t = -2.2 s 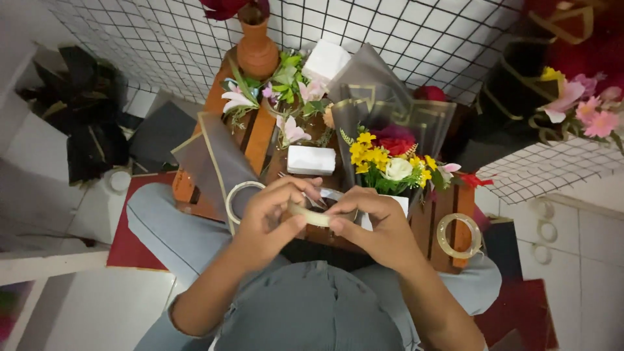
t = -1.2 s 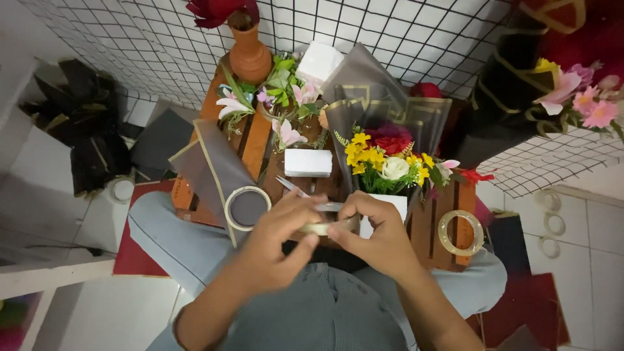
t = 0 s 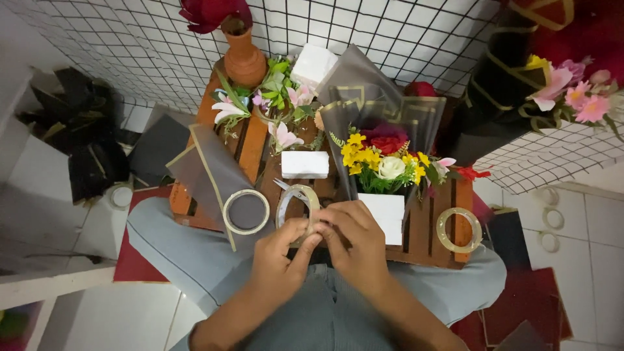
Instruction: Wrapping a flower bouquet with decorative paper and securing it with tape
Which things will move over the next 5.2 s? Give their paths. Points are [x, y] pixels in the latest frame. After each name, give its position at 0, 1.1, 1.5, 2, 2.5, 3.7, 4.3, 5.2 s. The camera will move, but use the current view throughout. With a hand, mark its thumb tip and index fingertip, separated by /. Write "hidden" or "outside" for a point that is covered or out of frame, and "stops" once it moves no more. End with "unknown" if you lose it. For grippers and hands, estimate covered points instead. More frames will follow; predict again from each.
clear tape roll: [298, 208] [304, 205] [305, 204] [299, 210] [300, 213] [285, 203] [272, 205] [266, 207]
black-handled scissors: [300, 196] [300, 196] [300, 196] [300, 196] [300, 196] [300, 196] [305, 204] [295, 225]
left hand: [315, 236]/[316, 233] [322, 237]/[326, 227] [323, 237]/[324, 229] [319, 235]/[322, 227] [308, 227]/[304, 199] [286, 204]/[293, 201] [263, 186]/[279, 178] [268, 199]/[278, 184]
right hand: [321, 222]/[315, 213] [326, 219]/[326, 220] [326, 220]/[324, 225] [323, 217]/[321, 214] [319, 215]/[319, 220] [274, 226]/[286, 232] [319, 223]/[322, 218] [305, 219]/[306, 227]

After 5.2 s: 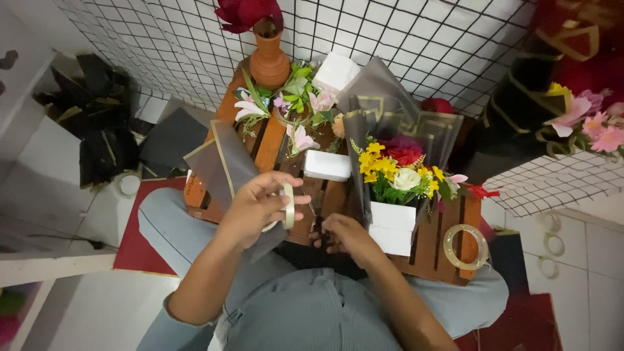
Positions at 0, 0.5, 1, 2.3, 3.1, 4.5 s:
clear tape roll: [288, 206] [286, 205] [290, 207] [296, 200] [313, 206] [332, 211]
black-handled scissors: [318, 225] [346, 217] [335, 216] [325, 207] [305, 195] [305, 195]
left hand: [290, 198]/[300, 184] [288, 197]/[296, 188] [293, 202]/[306, 188] [298, 214]/[295, 162] [318, 229]/[297, 168] [244, 220]/[257, 204]
right hand: [321, 221]/[320, 229] [353, 248]/[349, 219] [356, 241]/[348, 212] [330, 226]/[334, 215] [315, 208]/[317, 196] [244, 209]/[249, 207]

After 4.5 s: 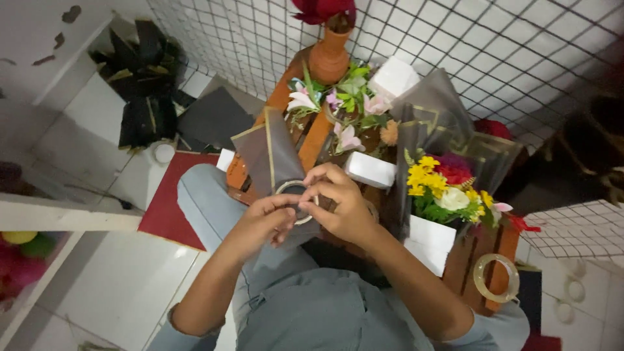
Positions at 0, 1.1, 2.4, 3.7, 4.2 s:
folded gray gold-edged wrapping paper: [273, 166] [269, 170] [269, 172] [315, 164] [527, 229]
left hand: [294, 212]/[305, 199] [252, 198]/[268, 192] [252, 198]/[262, 185] [296, 222]/[286, 198] [386, 218]/[379, 205]
right hand: [298, 201]/[303, 201] [271, 178]/[276, 151] [278, 164]/[284, 153] [333, 194]/[330, 180] [506, 271]/[510, 272]

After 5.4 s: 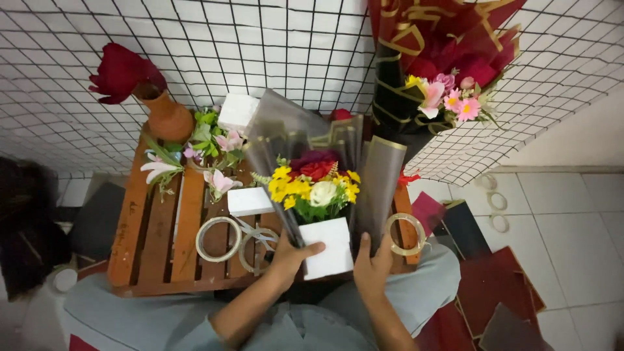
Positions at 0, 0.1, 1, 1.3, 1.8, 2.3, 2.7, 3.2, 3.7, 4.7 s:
folded gray gold-edged wrapping paper: [377, 193] [380, 194] [355, 139] [360, 143] [352, 143] [355, 131] [344, 113] [333, 109] [343, 115] [356, 137]
flower bouquet with gray wrap and white foam base: [314, 188] [305, 192] [264, 193] [266, 192] [264, 189] [258, 182] [257, 163] [246, 174] [257, 186] [266, 191]
left hand: [324, 245]/[303, 224] [315, 251]/[296, 228] [277, 259]/[249, 215] [277, 258]/[250, 213] [275, 256]/[242, 210] [270, 251]/[241, 210] [255, 249]/[235, 212] [269, 243]/[238, 203] [273, 246]/[233, 209] [276, 252]/[243, 216]
right hand: [368, 234]/[385, 220] [371, 234]/[381, 220] [301, 240]/[329, 200] [298, 241]/[332, 200] [296, 246]/[328, 199] [314, 231]/[315, 218] [317, 206]/[321, 243] [297, 244]/[310, 202] [301, 243]/[322, 209] [297, 245]/[328, 206]

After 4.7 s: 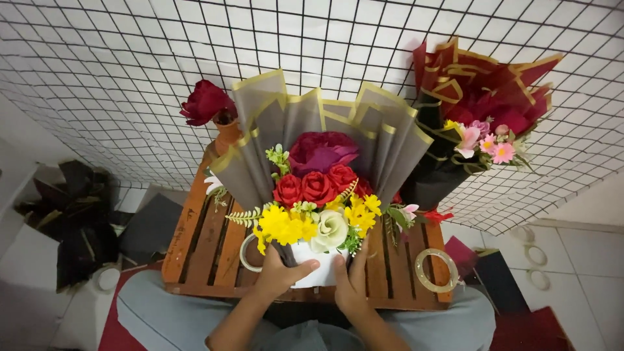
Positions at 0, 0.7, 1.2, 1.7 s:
folded gray gold-edged wrapping paper: [398, 166] [399, 167] [406, 181] [397, 198]
flower bouquet with gray wrap and white foam base: [314, 207] [318, 206] [344, 210] [355, 214]
left hand: [318, 261]/[289, 228] [322, 261]/[295, 224] [345, 266]/[323, 235] [356, 263]/[333, 239]
right hand: [339, 256]/[367, 226] [344, 255]/[369, 226] [366, 261]/[389, 237] [374, 256]/[389, 237]

